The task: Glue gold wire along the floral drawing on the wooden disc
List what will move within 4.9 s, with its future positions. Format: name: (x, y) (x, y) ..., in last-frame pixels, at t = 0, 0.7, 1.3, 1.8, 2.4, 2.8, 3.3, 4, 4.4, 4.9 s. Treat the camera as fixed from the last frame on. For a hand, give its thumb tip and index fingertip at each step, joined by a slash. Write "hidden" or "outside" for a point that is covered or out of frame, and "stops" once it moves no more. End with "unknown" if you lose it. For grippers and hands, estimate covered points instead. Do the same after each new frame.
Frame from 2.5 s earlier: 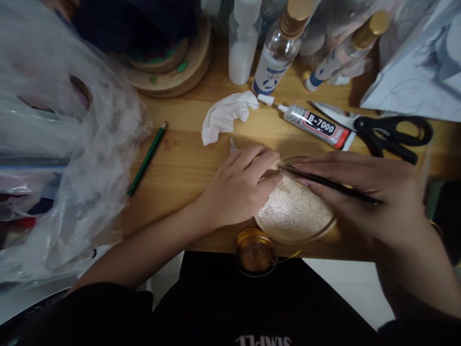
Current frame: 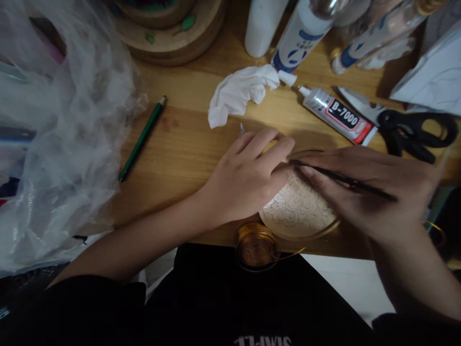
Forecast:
black tweezers: (343, 180) (347, 176) (343, 180) (343, 179) (376, 163) (349, 212) (310, 209) (311, 211) (313, 211) (321, 211)
left hand: (282, 170)/(283, 170) (281, 171)/(284, 172) (288, 169)/(285, 169) (288, 169)/(283, 170) (286, 172)/(283, 171) (286, 173)/(286, 169) (287, 171)/(290, 167) (283, 174)/(292, 167) (278, 169)/(293, 161) (282, 172)/(290, 165)
right hand: (304, 176)/(300, 161) (311, 179)/(299, 163) (312, 180)/(293, 169) (326, 170)/(298, 169) (342, 149)/(330, 142) (314, 195)/(329, 171) (294, 195)/(307, 177) (297, 194)/(308, 178) (298, 194)/(313, 173) (303, 194)/(311, 177)

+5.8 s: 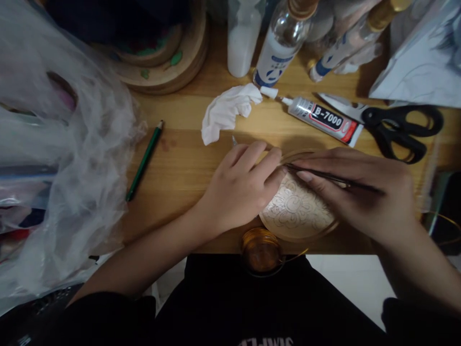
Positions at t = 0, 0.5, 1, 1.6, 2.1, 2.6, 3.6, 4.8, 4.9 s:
black tweezers: (333, 179) (333, 178) (327, 182) (325, 176) (323, 177) (322, 183) (342, 179) (334, 171) (334, 171)
right hand: (300, 179)/(292, 166) (298, 178)/(291, 168) (296, 181)/(283, 172) (292, 171)/(287, 169) (294, 168)/(288, 166) (295, 168)/(290, 168) (310, 162)/(303, 158) (304, 161)/(292, 155) (304, 161)/(292, 154)

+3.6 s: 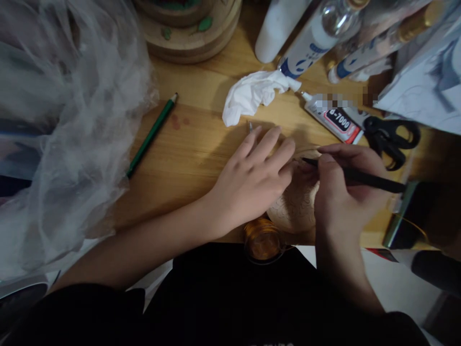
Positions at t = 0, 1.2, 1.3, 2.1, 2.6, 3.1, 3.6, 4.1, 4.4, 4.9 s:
black tweezers: (353, 174) (345, 167) (345, 167) (366, 174) (348, 171) (351, 165) (347, 166) (343, 169) (337, 175) (355, 177)
right hand: (323, 157)/(318, 152) (316, 156)/(304, 149) (317, 156)/(304, 149) (327, 158)/(329, 143) (314, 173)/(315, 155) (319, 152)/(313, 148) (315, 154)/(308, 148) (309, 159)/(303, 149) (305, 165)/(301, 152) (311, 168)/(315, 149)

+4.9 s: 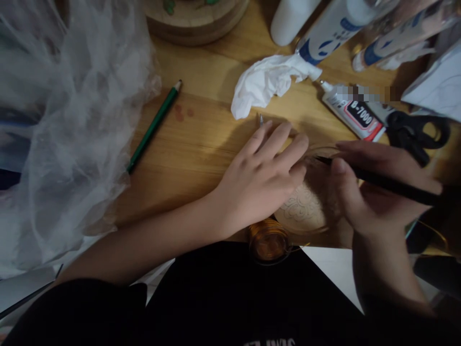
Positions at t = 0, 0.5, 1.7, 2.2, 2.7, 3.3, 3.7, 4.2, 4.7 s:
black tweezers: (377, 180) (364, 177) (364, 177) (356, 182) (360, 183) (355, 181) (349, 179) stops
right hand: (325, 168)/(333, 147) (324, 175)/(324, 159) (332, 161)/(328, 158) (328, 161)/(323, 160) (327, 169)/(328, 164) (326, 167)/(320, 163) (332, 161)/(317, 162) (340, 158)/(313, 180) (338, 157)/(312, 176)

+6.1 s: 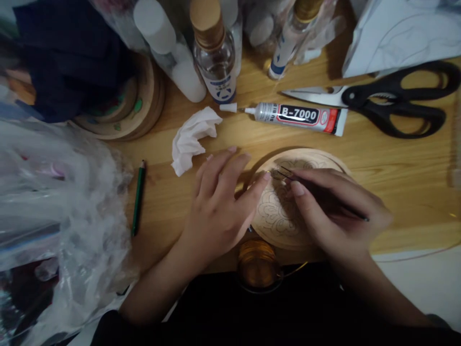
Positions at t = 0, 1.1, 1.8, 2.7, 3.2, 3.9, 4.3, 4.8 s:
black tweezers: (324, 193) (327, 193) (323, 195) (310, 197) (312, 196) (310, 197) (308, 200) (314, 197)
left hand: (254, 195)/(267, 177) (254, 190)/(267, 173) (258, 191)/(270, 174) stops
right hand: (290, 190)/(293, 170) (293, 189)/(298, 168) (290, 191)/(292, 170) (284, 194)/(279, 176) (284, 193)/(280, 175) (285, 193)/(281, 177) (284, 195)/(277, 179) (287, 193)/(283, 176)

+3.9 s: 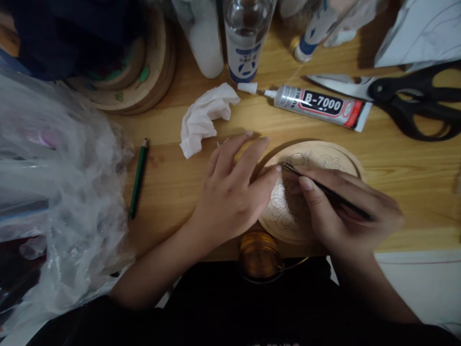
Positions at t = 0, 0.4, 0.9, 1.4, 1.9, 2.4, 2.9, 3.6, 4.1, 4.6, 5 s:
black tweezers: (327, 191) (325, 193) (331, 191) (336, 190) (360, 188) (359, 184) (352, 181) (348, 183) stops
thin gold wire strand: hidden hidden hidden hidden (290, 183) (290, 191) (290, 194) (316, 224) (304, 247) (316, 258) hidden
left hand: (270, 182)/(278, 171) (272, 180)/(277, 171) (270, 183)/(280, 169) (269, 178)/(282, 162) (275, 185)/(277, 187) (276, 187)/(270, 197) (275, 190)/(272, 199) (288, 230)/(274, 190) (305, 277)/(261, 217) unknown
right hand: (296, 186)/(300, 168) (296, 188)/(297, 168) (298, 187)/(302, 167) (304, 184)/(306, 165) (321, 179)/(326, 161) (330, 172)/(326, 162) (325, 172)/(319, 163) (324, 174)/(314, 162) (323, 173)/(313, 160) (323, 172)/(314, 162) (327, 175)/(313, 163)

